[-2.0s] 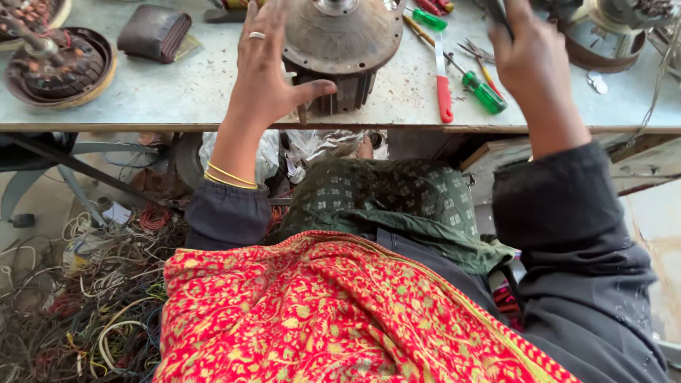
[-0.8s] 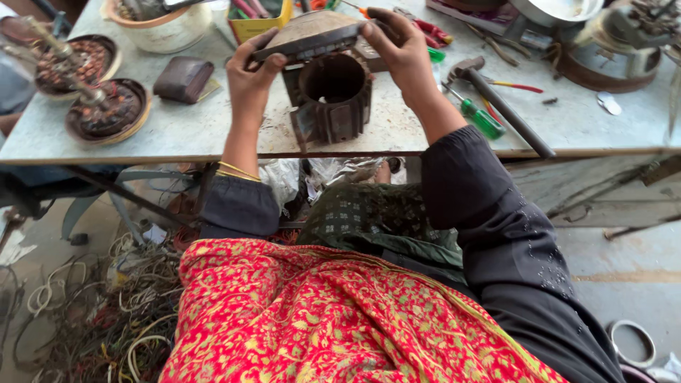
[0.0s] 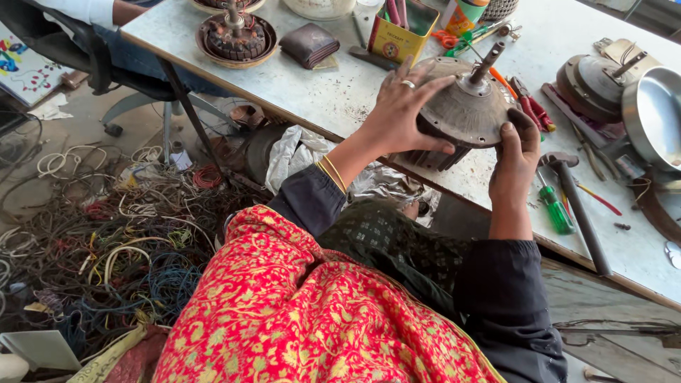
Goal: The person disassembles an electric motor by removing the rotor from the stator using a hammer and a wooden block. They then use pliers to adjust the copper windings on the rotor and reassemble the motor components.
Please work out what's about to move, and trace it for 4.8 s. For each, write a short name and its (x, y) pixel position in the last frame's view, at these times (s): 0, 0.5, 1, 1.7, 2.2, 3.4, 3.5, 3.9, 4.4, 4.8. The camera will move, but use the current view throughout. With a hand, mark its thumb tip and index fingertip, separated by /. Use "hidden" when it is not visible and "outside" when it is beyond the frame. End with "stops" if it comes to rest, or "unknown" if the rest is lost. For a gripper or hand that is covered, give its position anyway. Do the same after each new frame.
grey metal motor cover with shaft: (465, 101) (475, 94) (466, 104) (473, 102) (470, 95) (450, 96) stops
claw hammer: (578, 210) (578, 210) (578, 210) (578, 210) (578, 210) (594, 153) (619, 152) (555, 129) (515, 140) (520, 143)
left hand: (452, 152)/(453, 77) (485, 123)/(473, 47) (481, 82)/(462, 62) (482, 71)/(474, 50) unknown
right hand: (509, 127)/(514, 111) (509, 139)/(518, 120) (461, 157)/(475, 134) (472, 152)/(477, 139) (476, 151)/(482, 139) (594, 186)/(598, 188) (612, 172)/(609, 176) (550, 159)/(565, 137) (508, 169)/(526, 140) (505, 173)/(530, 140)

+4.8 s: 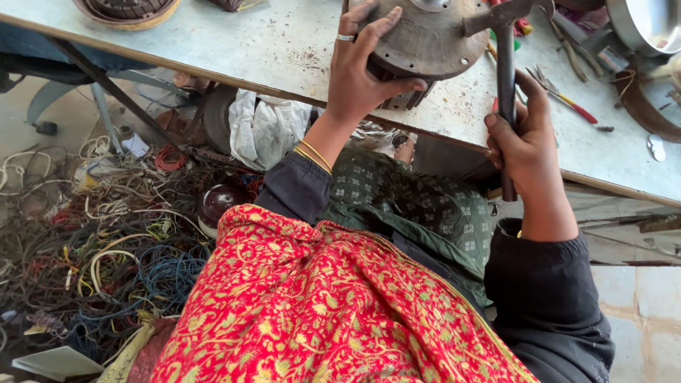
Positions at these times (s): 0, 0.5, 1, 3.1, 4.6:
grey metal motor cover with shaft: (424, 29) (425, 21) (426, 21) outside outside
claw hammer: (507, 85) (500, 98) (494, 125) (516, 168) (492, 118)
left hand: (426, 88)/(399, 16) (425, 83)/(400, 16) (412, 82)/(389, 8) outside (424, 17)/outside
right hand: (491, 121)/(517, 76) (489, 128)/(508, 91) (483, 151)/(501, 111) (494, 186)/(514, 153) (494, 151)/(506, 121)

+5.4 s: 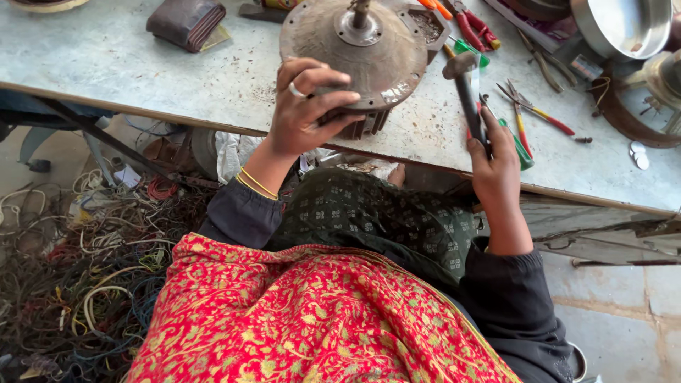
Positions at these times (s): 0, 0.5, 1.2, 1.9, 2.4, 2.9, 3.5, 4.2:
grey metal motor cover with shaft: (354, 51) (359, 43) (366, 40) (370, 43) (381, 50) (493, 122) (523, 199) (512, 199)
claw hammer: (469, 104) (466, 35) (423, 31) (449, 99) (416, 116) stops
left hand: (364, 119)/(356, 98) (351, 92)/(335, 68) (326, 65)/(313, 33) (326, 67)/(297, 23) (360, 96)/(308, 31) (441, 198)/(391, 133) (466, 262)/(436, 196) (474, 277)/(432, 202)
right hand: (472, 140)/(485, 107) (479, 78)/(496, 30) (459, 74)/(462, 32) (458, 89)/(469, 73) (450, 58)/(433, 47) (561, 140)/(543, 101) (581, 223)/(564, 179) (563, 220)/(553, 181)

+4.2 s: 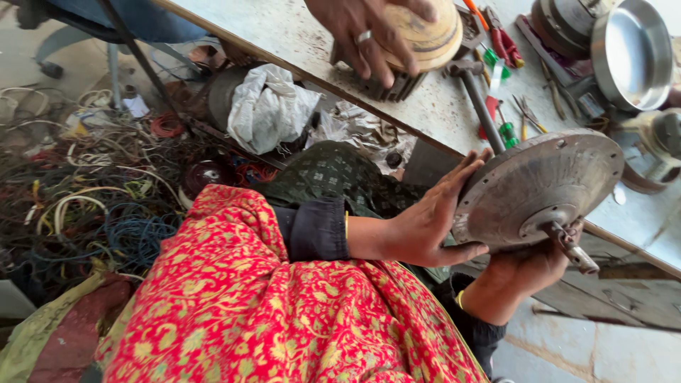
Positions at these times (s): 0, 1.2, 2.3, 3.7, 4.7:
grey metal motor cover with shaft: (537, 191) (522, 183) (474, 141) (503, 105) (539, 113)
claw hammer: (480, 106) (480, 106) (480, 106) (567, 72) (524, 32)
round beige cover with wound stator: (421, 32) (421, 32) (421, 32) (421, 32) (442, 10)
left hand: (485, 251)/(476, 164) (478, 241)/(461, 155) (453, 182)/(422, 127) (469, 157)/(470, 103) (432, 60)/outside
right hand: (572, 227)/(571, 193) (563, 217)/(553, 190) (529, 161)/(530, 144) (570, 121)/(585, 110) (508, 90)/(518, 73)

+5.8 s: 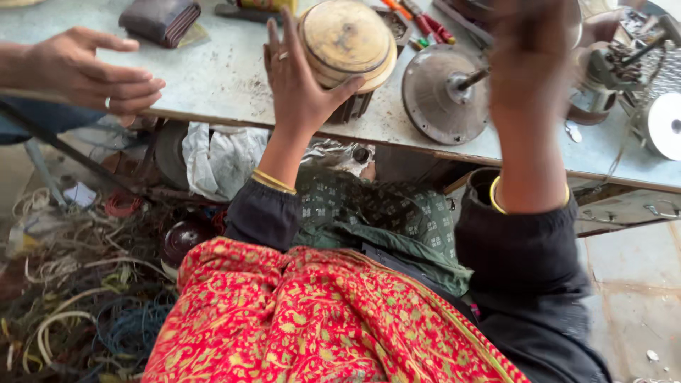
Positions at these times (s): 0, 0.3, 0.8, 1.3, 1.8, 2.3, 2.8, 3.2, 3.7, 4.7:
claw hammer: (461, 31) (427, 43) (533, 161) (521, 154) (634, 110) (582, 91) (536, 74) (503, 62) (481, 106) (501, 35)
round beige cover with wound stator: (346, 45) (354, 42) (360, 42) (365, 42) (371, 43) (371, 48) (373, 42) (364, 48) (353, 42) (359, 41)
left hand: (361, 82)/(286, 17) (370, 93)/(314, 14) unknown
right hand: (485, 28)/(488, 6) (422, 90)/(439, 40) (487, 187)/(516, 150) (476, 193)/(502, 158) (541, 142)/(546, 124) (517, 78)/(548, 29) (497, 62)/(497, 37) (466, 89)/(497, 46) (455, 157)/(477, 116) (482, 45)/(482, 29)

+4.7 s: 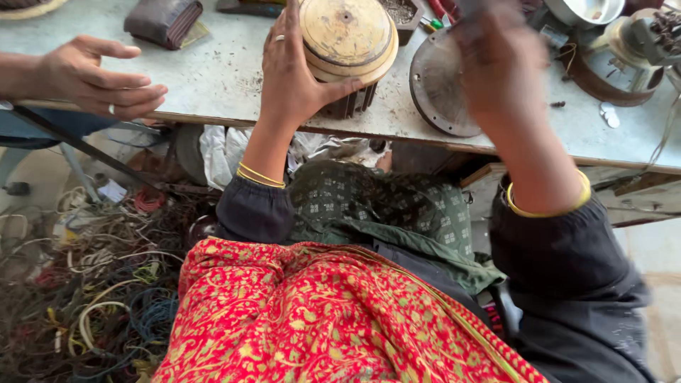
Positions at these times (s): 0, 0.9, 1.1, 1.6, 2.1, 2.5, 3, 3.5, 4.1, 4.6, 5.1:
claw hammer: (473, 21) (419, 88) (422, 153) (416, 166) (421, 161) (415, 163) (419, 159) (421, 159) (428, 160) (436, 160) (435, 156)
ribbed cylindrical motor housing: (349, 102) (349, 102) (349, 102) (349, 102) (349, 102) (296, 99) (277, 89) (271, 79) (285, 57) (306, 67) (352, 70)
round beige cover with wound stator: (345, 36) (341, 36) (350, 39) (347, 43) (348, 47) (311, 46) (300, 46) (278, 36) hidden hidden hidden
left hand: (358, 87)/(292, 6) (358, 89)/(302, 7) (369, 76)/(328, 9) (358, 77)/(302, 21) (357, 74)/(313, 27) (328, 87)/(252, 46) (303, 106)/(252, 72) (258, 91)/(211, 57) (278, 94)/(238, 65) (299, 106)/(269, 78) (335, 110)/(307, 71)
right hand: (466, 31)/(465, 15) (400, 140)/(410, 114) (407, 188)/(414, 176) (403, 197)/(410, 193) (405, 195)/(411, 193) (401, 196)/(407, 190) (403, 195)/(410, 193) (406, 192)/(411, 188) (411, 194)/(418, 193) stops

